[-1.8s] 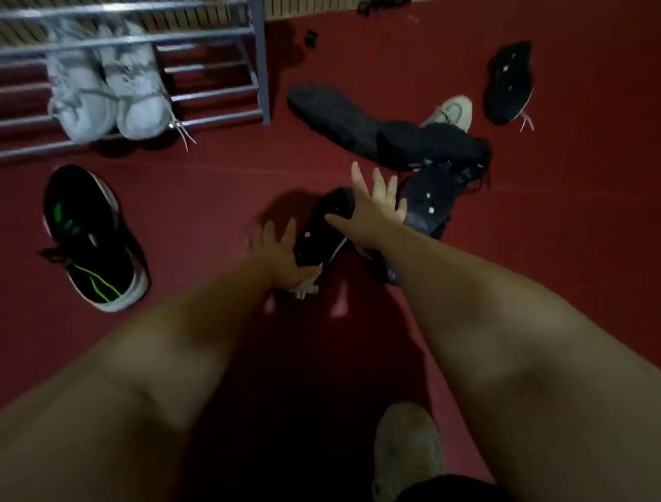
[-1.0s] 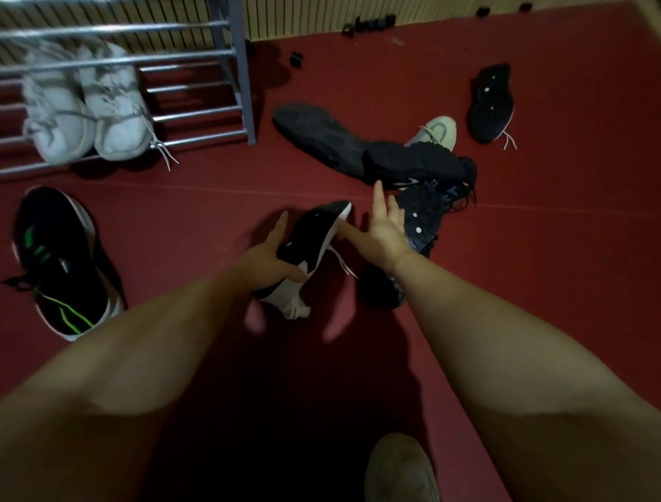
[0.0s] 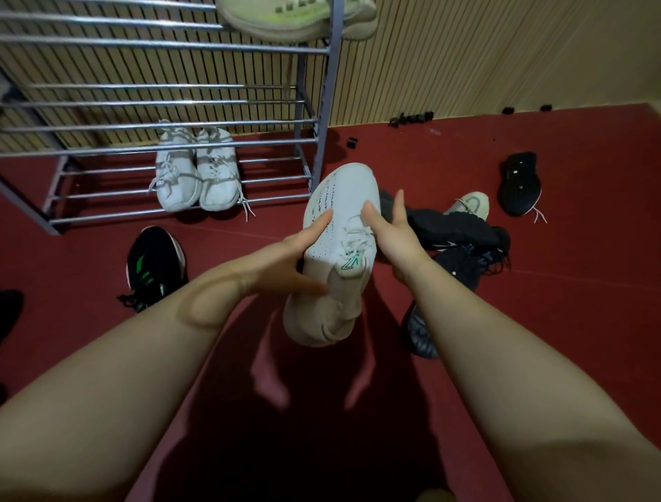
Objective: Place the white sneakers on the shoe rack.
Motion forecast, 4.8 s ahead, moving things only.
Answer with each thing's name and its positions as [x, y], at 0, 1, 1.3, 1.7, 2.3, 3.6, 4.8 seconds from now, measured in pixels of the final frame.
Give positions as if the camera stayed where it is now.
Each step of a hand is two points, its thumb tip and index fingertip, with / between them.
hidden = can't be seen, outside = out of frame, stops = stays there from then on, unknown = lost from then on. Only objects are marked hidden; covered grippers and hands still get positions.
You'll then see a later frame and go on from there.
white knit sneaker with black dashes: [336, 252] [295, 232] [318, 233] [382, 198] [418, 192] [299, 206] [498, 155]
left hand: [327, 288]/[327, 208] [300, 258]/[283, 204] [323, 257]/[303, 202] [387, 222]/[368, 171] [422, 211]/[402, 175] [311, 230]/[283, 172] [501, 167]/[481, 131]
right hand: [364, 203]/[401, 189] [336, 197]/[384, 161] [360, 186]/[398, 164] [441, 178]/[474, 176] [455, 211]/[471, 198] [385, 208]/[411, 169] [515, 204]/[550, 204]

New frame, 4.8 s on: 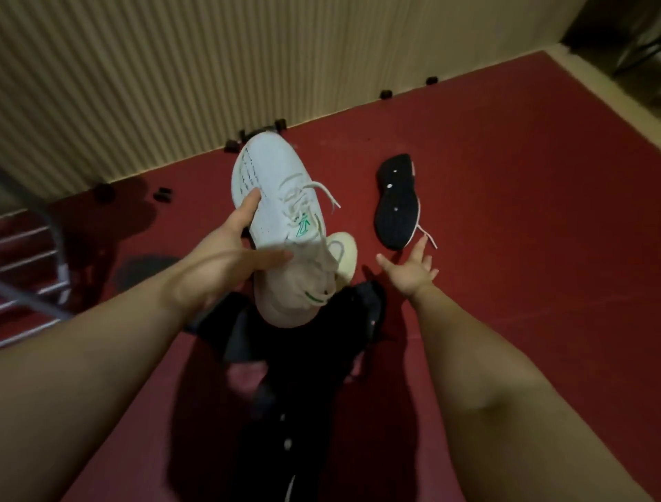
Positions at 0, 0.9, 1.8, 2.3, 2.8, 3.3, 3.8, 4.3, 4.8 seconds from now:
white knit sneaker with black dashes: [286, 228] [339, 227] [329, 249] [305, 253] [304, 253] [267, 247] [308, 300] [355, 365] [389, 343]
white knit sneaker with black dashes: [397, 202] [389, 229] [395, 249] [410, 254] [412, 260] [370, 287] [379, 309] stops
left hand: [291, 250]/[259, 186] [341, 240]/[326, 192] [332, 270]/[315, 211] [308, 274]/[290, 212] [306, 272]/[285, 209] [278, 270]/[246, 213] [302, 320]/[274, 237] [342, 368]/[358, 276] [389, 280]/[392, 233]
right hand: [375, 253]/[425, 237] [395, 285]/[399, 261] [404, 296]/[419, 276] [438, 299]/[440, 279] [463, 298]/[459, 280] [408, 324]/[405, 305] [390, 289]/[425, 225] [399, 352]/[382, 319] [434, 361]/[425, 304]

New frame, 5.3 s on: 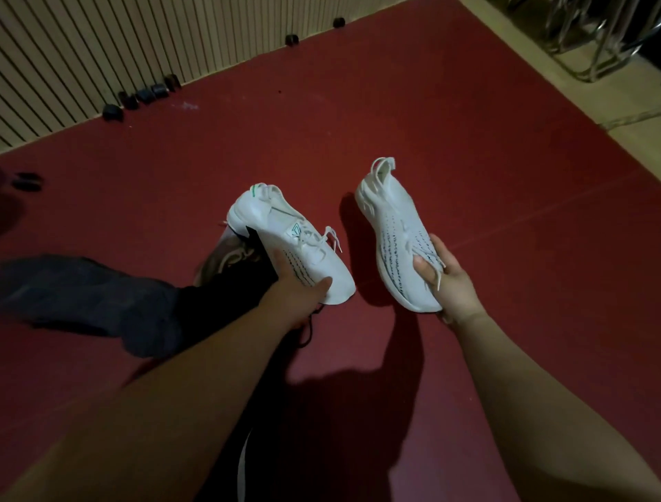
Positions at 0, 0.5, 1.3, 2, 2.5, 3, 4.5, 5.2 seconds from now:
white knit sneaker with black dashes: [399, 238] [378, 247] [272, 230] outside hidden hidden outside outside
white knit sneaker with black dashes: [292, 243] [288, 233] [173, 231] outside hidden hidden outside outside
left hand: [336, 280]/[271, 243] [335, 273]/[275, 233] [207, 301]/[157, 232] outside unknown
right hand: [408, 259]/[423, 235] [389, 269]/[402, 244] [293, 288]/[308, 224] outside/[18, 264] unknown

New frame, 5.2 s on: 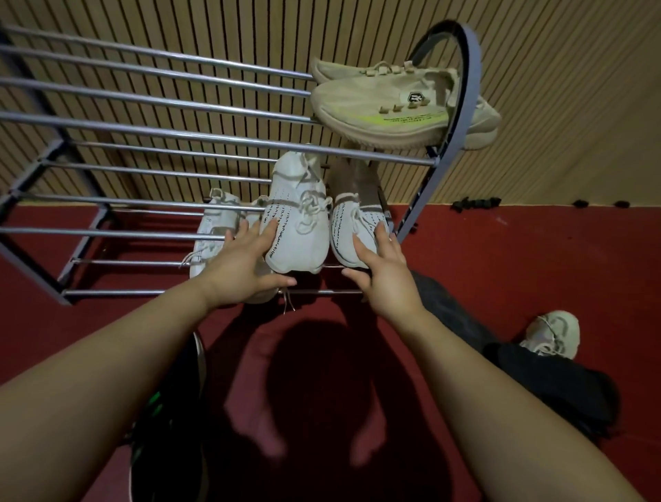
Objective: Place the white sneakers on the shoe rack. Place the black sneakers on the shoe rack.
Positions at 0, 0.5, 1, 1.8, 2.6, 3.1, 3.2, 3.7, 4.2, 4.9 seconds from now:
white knit sneaker with black dashes: [358, 219] [363, 212] [366, 210] stops
white knit sneaker with black dashes: [299, 214] [309, 204] [312, 201] [308, 190] stops
black sneaker with green stripes: [170, 419] [170, 419] [170, 419] [170, 419] [170, 419] [170, 419] [170, 419] [164, 428] [202, 447] [309, 408]
left hand: [300, 281]/[273, 215] [316, 272]/[291, 207] [317, 252]/[298, 204] [315, 239]/[301, 204] [313, 238]/[291, 201] [222, 314]/[200, 258] [203, 337]/[179, 282] [211, 414]/[161, 355] [239, 420]/[209, 349] [319, 402]/[312, 311]
right hand: [344, 267]/[353, 230] [347, 251]/[361, 220] [371, 252]/[371, 234] [362, 249]/[371, 227] [341, 278]/[360, 226] [291, 377]/[287, 312] [270, 390]/[265, 325] [253, 414]/[242, 352] [257, 400]/[270, 339] [331, 355]/[361, 317]

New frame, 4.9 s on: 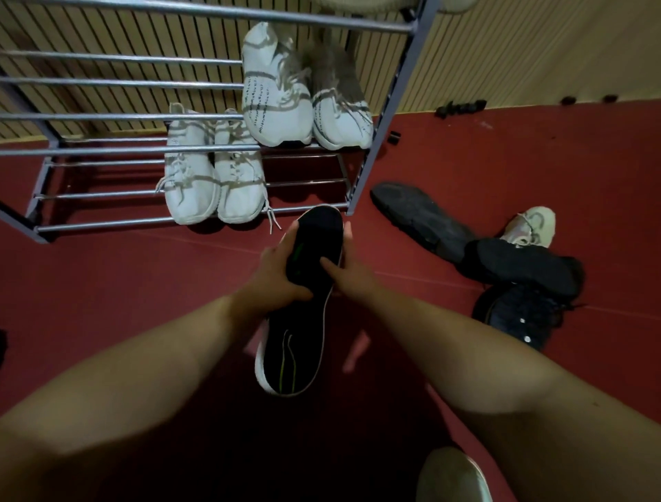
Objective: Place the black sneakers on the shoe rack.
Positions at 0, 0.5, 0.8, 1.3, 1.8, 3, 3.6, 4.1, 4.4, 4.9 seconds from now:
black sneaker with green stripes: [301, 300] [357, 288] [393, 289] [428, 265] [449, 258] [441, 262] [450, 280] [458, 289] [470, 299] [476, 306]
black sneaker with green stripes: [518, 326] [518, 326] [518, 326] [518, 326] [518, 326] [518, 326] [503, 351] [507, 348] [509, 349] [542, 361]
black sneaker with gray mesh pattern: [522, 267] [522, 267] [522, 267] [522, 267] [510, 244] [498, 294] [516, 292] stops
left hand: [310, 297]/[295, 220] [346, 302]/[334, 222] [391, 304]/[373, 220] [410, 278]/[400, 210] [416, 272]/[419, 202] [417, 264]/[400, 199] [427, 281]/[415, 212] [431, 288]/[430, 221] [451, 301]/[442, 228] [452, 303]/[444, 232]
right hand: [319, 260]/[345, 223] [373, 256]/[393, 210] [401, 254]/[425, 216] [469, 266]/[484, 211] [497, 252]/[514, 204] [475, 357]/[487, 323] [530, 337]/[502, 354] [507, 355]/[534, 322] [523, 348]/[534, 317] [529, 330]/[528, 299]

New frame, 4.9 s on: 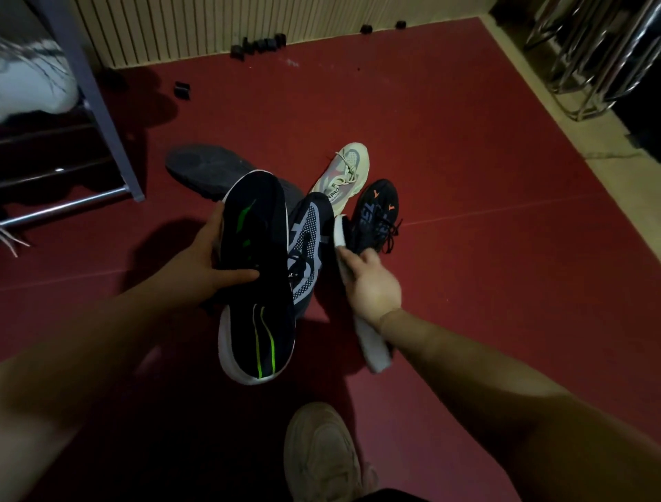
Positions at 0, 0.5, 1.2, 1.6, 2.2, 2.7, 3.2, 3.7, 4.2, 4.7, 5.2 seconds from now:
black sneaker with green stripes: [256, 276] [243, 275] [242, 277] [220, 253] [61, 293] outside outside outside outside outside outside
black sneaker with green stripes: [356, 295] [328, 301] [322, 300] [321, 257] [182, 272] outside outside outside outside outside outside
left hand: [253, 274]/[226, 197] [239, 274]/[216, 199] [239, 277]/[213, 197] [216, 248]/[181, 174] [55, 286]/outside outside unknown
right hand: [345, 269]/[340, 239] [319, 301]/[329, 268] [337, 310]/[337, 305] [342, 249]/[337, 235] [200, 251]/[181, 227] [31, 266]/outside outside outside outside outside outside

